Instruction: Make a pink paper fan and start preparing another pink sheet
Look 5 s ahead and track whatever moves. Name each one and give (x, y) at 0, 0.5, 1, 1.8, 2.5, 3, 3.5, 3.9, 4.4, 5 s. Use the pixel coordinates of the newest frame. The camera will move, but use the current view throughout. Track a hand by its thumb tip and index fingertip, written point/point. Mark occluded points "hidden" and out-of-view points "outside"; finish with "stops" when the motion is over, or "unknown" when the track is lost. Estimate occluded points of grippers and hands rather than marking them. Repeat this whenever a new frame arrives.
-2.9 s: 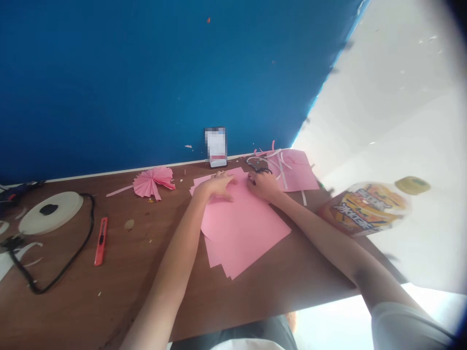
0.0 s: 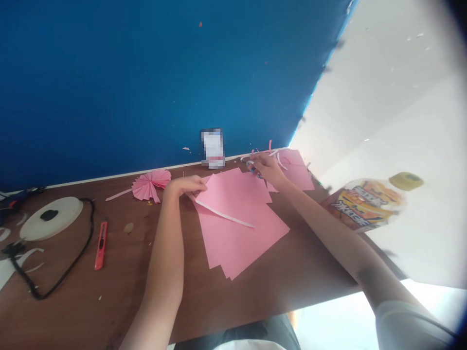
pink paper sheet with white tape strips: (230, 201) (240, 205) (238, 204) (239, 202) stops
thin roll of white tape: (254, 169) (256, 175) (257, 173) (252, 174) (249, 177) (245, 175) (240, 191) (247, 172) (254, 170) (246, 174)
left hand: (210, 191)/(206, 191) (214, 197)/(207, 200) (237, 197)/(237, 181) (239, 183)/(235, 177) (242, 169)/(241, 173) (231, 160)/(234, 161) (244, 164)/(245, 166) (237, 176)/(242, 175) (233, 168)/(232, 167) (222, 180)/(220, 182)
right hand: (254, 163)/(250, 160) (249, 166)/(250, 164) (253, 162)/(253, 163) (248, 162)/(248, 168) (243, 168)/(244, 175) (246, 171)/(241, 167) (241, 177)/(235, 180) (252, 171)/(243, 164) (255, 167)/(249, 158) (248, 169)/(244, 171)

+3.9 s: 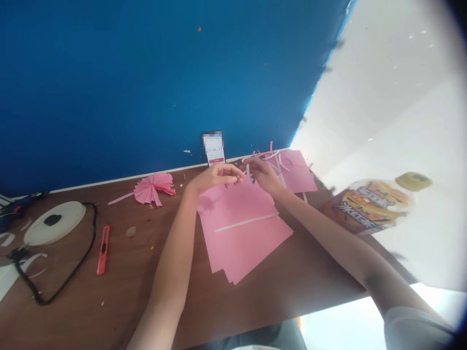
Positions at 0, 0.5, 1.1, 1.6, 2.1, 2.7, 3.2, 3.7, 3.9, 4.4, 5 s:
thin roll of white tape: (249, 174) (256, 171) (247, 176) (254, 178) (259, 174) (264, 174) (267, 172) (270, 172) (271, 172) hidden hidden
left hand: (239, 178)/(244, 177) (234, 170)/(233, 169) (223, 183)/(221, 184) (219, 184)/(218, 183) (214, 188)/(214, 185) (208, 193)/(207, 188) (209, 193)/(205, 186) (206, 192)/(202, 183) (207, 193)/(203, 183) (206, 194)/(205, 185) (205, 195)/(204, 187)
right hand: (254, 173)/(245, 166) (257, 169)/(250, 159) (250, 171)/(246, 172) (245, 172)/(250, 177) (252, 175)/(255, 177) (257, 175)/(260, 175) (260, 174)/(264, 174) (270, 172)/(268, 172) (270, 172)/(268, 172) (268, 174)/(267, 173) (268, 176)/(266, 175)

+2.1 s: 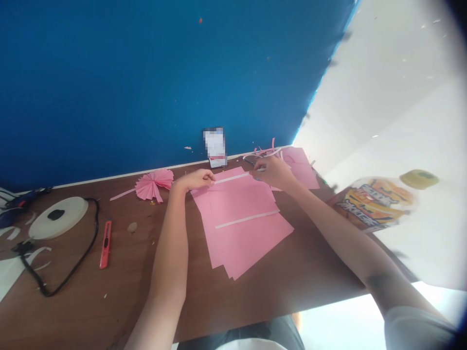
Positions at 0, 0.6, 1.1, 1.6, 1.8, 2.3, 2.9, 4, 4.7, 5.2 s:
thin roll of white tape: (260, 171) (265, 171) (268, 170) (271, 169) (272, 169) hidden hidden hidden hidden hidden
left hand: (215, 184)/(215, 182) (209, 190)/(208, 185) (209, 190)/(206, 183) (207, 189)/(203, 180) (208, 190)/(204, 180) (207, 191)/(206, 182) (206, 192)/(205, 184) (204, 191)/(204, 183) (204, 192)/(205, 186) (202, 195)/(205, 189)
right hand: (253, 172)/(256, 174) (258, 172)/(261, 173) (261, 171)/(265, 172) (271, 169)/(269, 169) (272, 169)/(270, 169) (269, 171)/(268, 170) (270, 173)/(267, 172) (264, 171)/(267, 170) (267, 172)/(265, 171) (267, 173)/(264, 173)

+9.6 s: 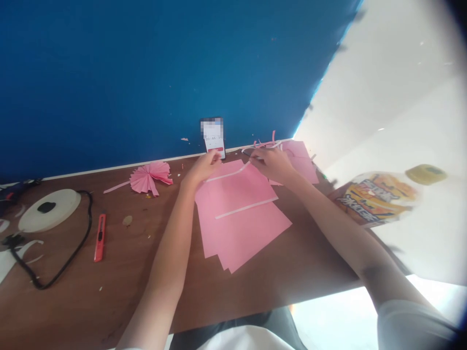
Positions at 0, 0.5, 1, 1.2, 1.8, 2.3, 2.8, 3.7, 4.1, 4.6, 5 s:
pink paper sheet with white tape strips: (239, 189) (238, 190) (230, 194) (227, 196) (229, 198) (228, 198) (224, 194) (236, 210) (243, 204) (234, 208) (241, 219)
thin roll of white tape: hidden (258, 160) (256, 168) (254, 169) (257, 178) (256, 168) (259, 173) (268, 165) (272, 171) hidden hidden
left hand: (222, 163)/(223, 160) (244, 161)/(241, 165) (248, 160)/(243, 168) (248, 164)/(243, 169) (245, 165)/(241, 170) (245, 164)/(242, 168) (240, 160)/(237, 164) (243, 186)/(245, 185) (245, 179)/(246, 181) (237, 176)/(237, 181) (226, 169)/(231, 170)
right hand: (256, 158)/(252, 160) (256, 153)/(251, 157) (250, 158)/(252, 165) (249, 161)/(255, 169) (249, 169)/(248, 170) (251, 165)/(248, 165) (257, 156)/(255, 157) (263, 152)/(268, 153) (261, 158)/(259, 152) (240, 184)/(243, 185) (243, 195)/(248, 196)

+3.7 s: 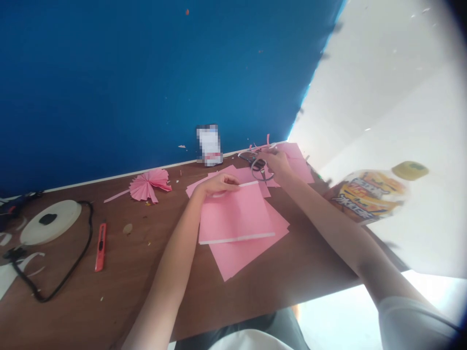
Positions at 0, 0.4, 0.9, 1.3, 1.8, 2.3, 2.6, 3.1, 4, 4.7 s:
pink paper sheet with white tape strips: (235, 214) (240, 207) (232, 212) (238, 222) (247, 203) (247, 188) (250, 193) (253, 203) (256, 204) (253, 208)
thin roll of white tape: (263, 168) (268, 174) hidden hidden hidden hidden hidden hidden (261, 178) (261, 178)
left hand: (240, 190)/(242, 189) (241, 183)/(243, 184) (234, 181)/(235, 185) (223, 174)/(227, 174) (219, 170)/(226, 171) (218, 171)/(221, 168) (223, 175)/(224, 173) (233, 176)/(234, 172) stops
right hand: (257, 156)/(262, 156) (256, 162)/(254, 156) (237, 188)/(240, 189) (239, 199)/(244, 200) (257, 182)/(253, 181) (262, 167)/(255, 169) (255, 169)/(255, 172) (252, 169)/(247, 168) (237, 176)/(236, 179) (236, 179)/(235, 179)

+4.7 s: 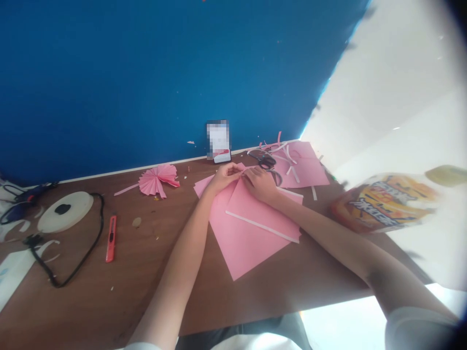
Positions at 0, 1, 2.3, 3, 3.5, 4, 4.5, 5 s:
pink paper sheet with white tape strips: (263, 207) (262, 206) (258, 209) (273, 209) (275, 208) (270, 212) (268, 209) (260, 209)
left hand: (243, 174)/(243, 170) (244, 175)/(242, 172) (243, 173)/(242, 163) (247, 178)/(247, 178) (246, 179)/(247, 180) (246, 177)/(245, 180) (240, 170)/(238, 173) (239, 168)/(241, 168)
right hand: (245, 177)/(244, 176) (246, 179)/(246, 180) (248, 173)/(248, 178) (251, 177)/(257, 181) (250, 177)/(251, 180) (250, 177)/(251, 180) (253, 169)/(257, 174) (253, 171)/(258, 174)

